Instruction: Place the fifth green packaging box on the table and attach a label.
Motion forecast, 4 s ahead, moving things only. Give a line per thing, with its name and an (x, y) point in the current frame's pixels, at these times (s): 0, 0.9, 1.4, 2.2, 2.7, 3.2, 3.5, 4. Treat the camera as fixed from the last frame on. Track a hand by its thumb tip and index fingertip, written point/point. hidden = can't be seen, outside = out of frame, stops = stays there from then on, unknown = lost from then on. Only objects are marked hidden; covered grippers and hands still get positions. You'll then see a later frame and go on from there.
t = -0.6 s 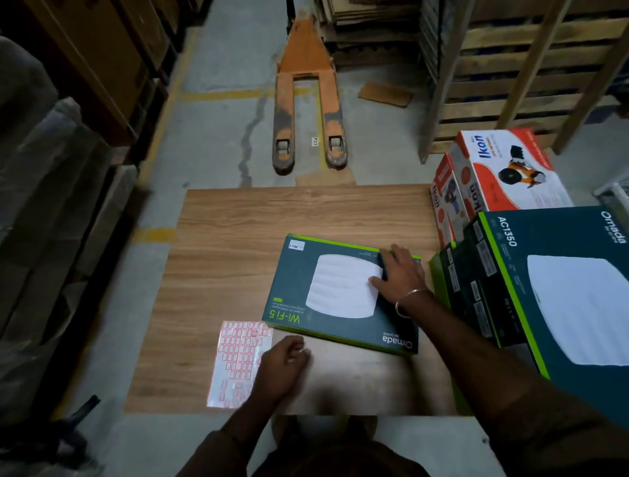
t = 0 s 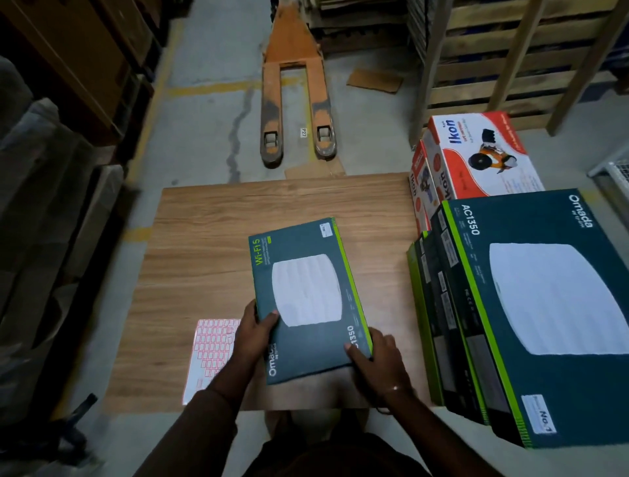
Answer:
green Omada Wi-Fi box: (307, 295) (291, 309) (398, 320) outside outside outside outside outside
left hand: (277, 314)/(268, 302) (248, 357)/(240, 342) (292, 411)/(277, 348) outside/(588, 421) outside/(581, 393) (619, 474)/(552, 390) outside/(527, 376) (581, 463)/(509, 379)
right hand: (347, 345)/(362, 336) (348, 350)/(346, 338) (518, 423)/(544, 409) outside outside outside outside outside

